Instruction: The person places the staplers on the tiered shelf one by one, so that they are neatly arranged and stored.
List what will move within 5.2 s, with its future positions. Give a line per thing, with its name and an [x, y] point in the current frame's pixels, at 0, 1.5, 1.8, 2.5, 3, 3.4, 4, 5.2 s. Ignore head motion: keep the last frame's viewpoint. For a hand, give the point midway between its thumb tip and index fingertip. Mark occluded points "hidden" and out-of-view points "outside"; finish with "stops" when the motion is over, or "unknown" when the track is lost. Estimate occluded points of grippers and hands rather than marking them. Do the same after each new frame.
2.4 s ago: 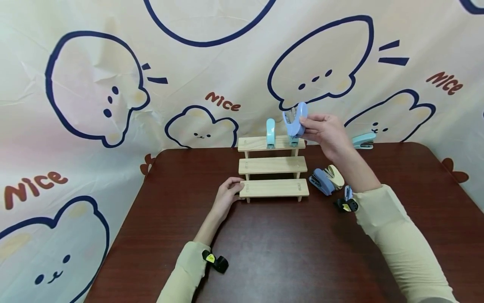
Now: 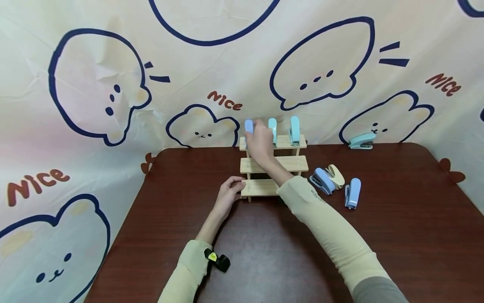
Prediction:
turquoise mini stapler: [362, 141] [362, 141] [362, 141] [360, 142] [370, 136] [365, 150] [369, 164] [375, 185]
right hand: [244, 129] [273, 114] [312, 113] [364, 131] [350, 146] [364, 152] [365, 164] [372, 184]

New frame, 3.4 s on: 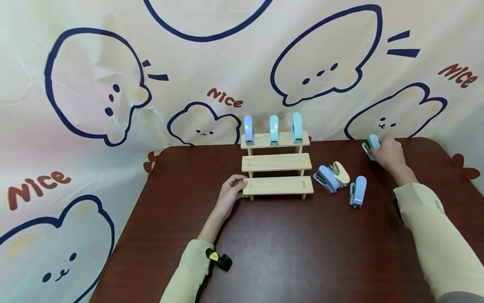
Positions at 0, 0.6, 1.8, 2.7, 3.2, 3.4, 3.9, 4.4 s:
turquoise mini stapler: [372, 146] [375, 161] [382, 183] [387, 159] [364, 148] [352, 148] [329, 151] [316, 156]
right hand: [370, 148] [372, 161] [379, 182] [380, 157] [359, 144] [347, 146] [327, 151] [313, 155]

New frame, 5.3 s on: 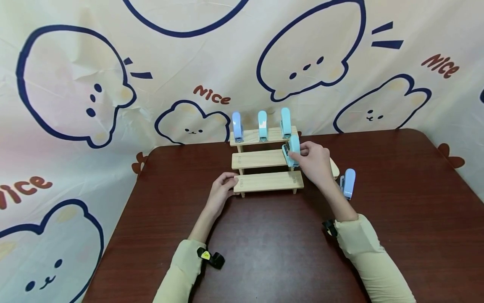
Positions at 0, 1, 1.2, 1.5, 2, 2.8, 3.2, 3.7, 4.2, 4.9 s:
right hand: [288, 151] [281, 152] [280, 154] [282, 155] [279, 155] [281, 154] [311, 149] [343, 151] [346, 164] [342, 175]

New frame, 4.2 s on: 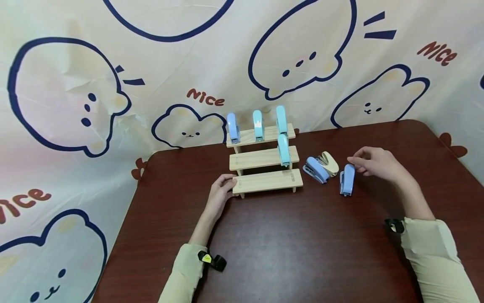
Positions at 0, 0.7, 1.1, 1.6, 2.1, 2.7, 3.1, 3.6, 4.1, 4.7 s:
light blue mini stapler: [347, 180] [347, 181] [347, 180] [348, 180] [350, 179] [351, 182] [352, 176] [355, 165] [357, 150] [362, 145]
right hand: [345, 160] [341, 171] [340, 170] [342, 168] [345, 169] [343, 177] [346, 172] [353, 158] [358, 147] [365, 137]

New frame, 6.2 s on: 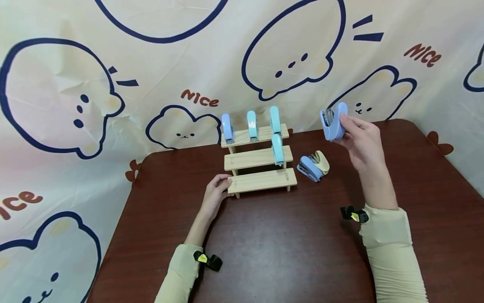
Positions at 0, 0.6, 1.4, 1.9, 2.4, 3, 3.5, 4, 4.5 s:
light blue mini stapler: [334, 123] [315, 129] [293, 140] [273, 142] [264, 145] [257, 151] [255, 155] [253, 156] [252, 158]
right hand: [332, 114] [313, 120] [289, 133] [272, 136] [262, 141] [253, 148] [251, 151] [249, 153] [248, 154]

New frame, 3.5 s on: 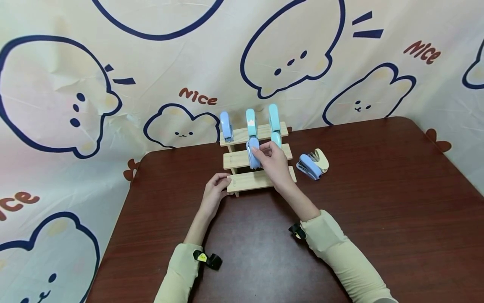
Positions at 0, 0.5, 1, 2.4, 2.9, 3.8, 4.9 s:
right hand: [250, 149] [248, 151] [247, 152] [248, 143] [248, 142] [246, 137] [309, 134]

